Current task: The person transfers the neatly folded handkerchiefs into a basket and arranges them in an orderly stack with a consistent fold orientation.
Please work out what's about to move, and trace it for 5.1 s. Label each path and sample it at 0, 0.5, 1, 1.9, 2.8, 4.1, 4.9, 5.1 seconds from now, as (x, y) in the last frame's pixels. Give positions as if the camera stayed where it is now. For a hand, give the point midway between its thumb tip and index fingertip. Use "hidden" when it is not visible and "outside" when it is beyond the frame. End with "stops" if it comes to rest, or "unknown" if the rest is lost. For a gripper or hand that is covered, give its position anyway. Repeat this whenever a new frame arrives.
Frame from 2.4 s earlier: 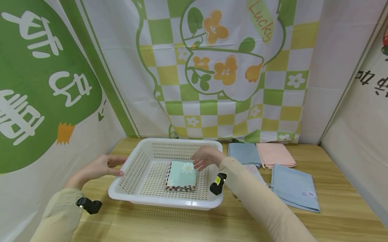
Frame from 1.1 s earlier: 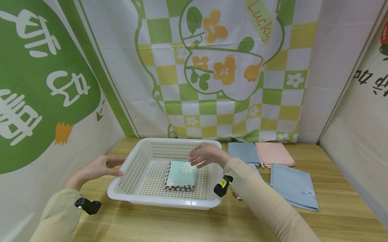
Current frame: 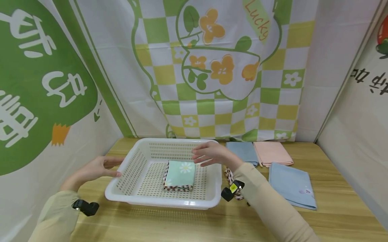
right hand: (188, 151) (192, 150) (197, 151) (207, 150) (217, 151) (239, 151) (251, 154) (254, 155)

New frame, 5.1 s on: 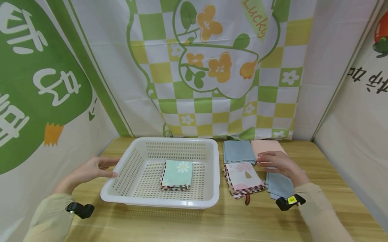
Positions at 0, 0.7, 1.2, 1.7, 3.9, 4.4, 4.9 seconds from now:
right hand: (252, 154) (264, 157) (271, 159) (280, 159) (301, 172) (298, 173) unknown

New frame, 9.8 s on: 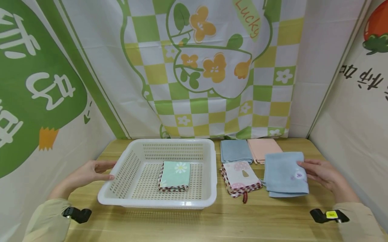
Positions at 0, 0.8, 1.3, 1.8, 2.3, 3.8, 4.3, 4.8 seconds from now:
light blue handkerchief with small emblem: (286, 174) (287, 173) (286, 170) (286, 167) (285, 165) (271, 158) (269, 156) (264, 154)
right hand: (290, 162) (292, 159) (290, 157) (293, 153) (291, 151) (275, 144) (274, 141) (271, 139)

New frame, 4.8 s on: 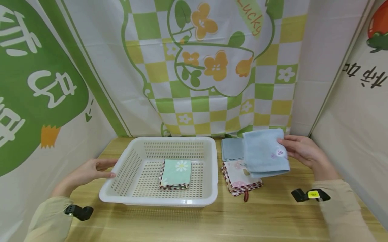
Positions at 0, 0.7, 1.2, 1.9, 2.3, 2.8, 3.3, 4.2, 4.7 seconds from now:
light blue handkerchief with small emblem: (266, 153) (259, 150) (253, 148) (246, 144) (242, 143) (236, 142) (229, 142) (216, 143) (210, 145)
right hand: (272, 138) (265, 134) (258, 133) (251, 131) (246, 130) (242, 128) (234, 128) (221, 129) (215, 130)

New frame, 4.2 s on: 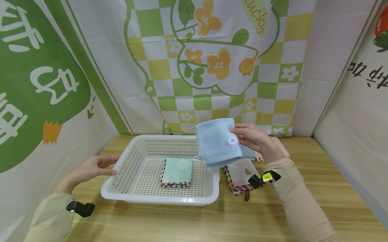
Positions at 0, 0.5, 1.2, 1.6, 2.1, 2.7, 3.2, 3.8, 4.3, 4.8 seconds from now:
light blue handkerchief with small emblem: (218, 142) (212, 144) (204, 146) (200, 148) (195, 151) (189, 153) (182, 155) (178, 157) (173, 159) (168, 160)
right hand: (224, 128) (217, 129) (209, 132) (205, 134) (199, 137) (193, 138) (186, 140) (182, 143) (177, 146) (172, 148)

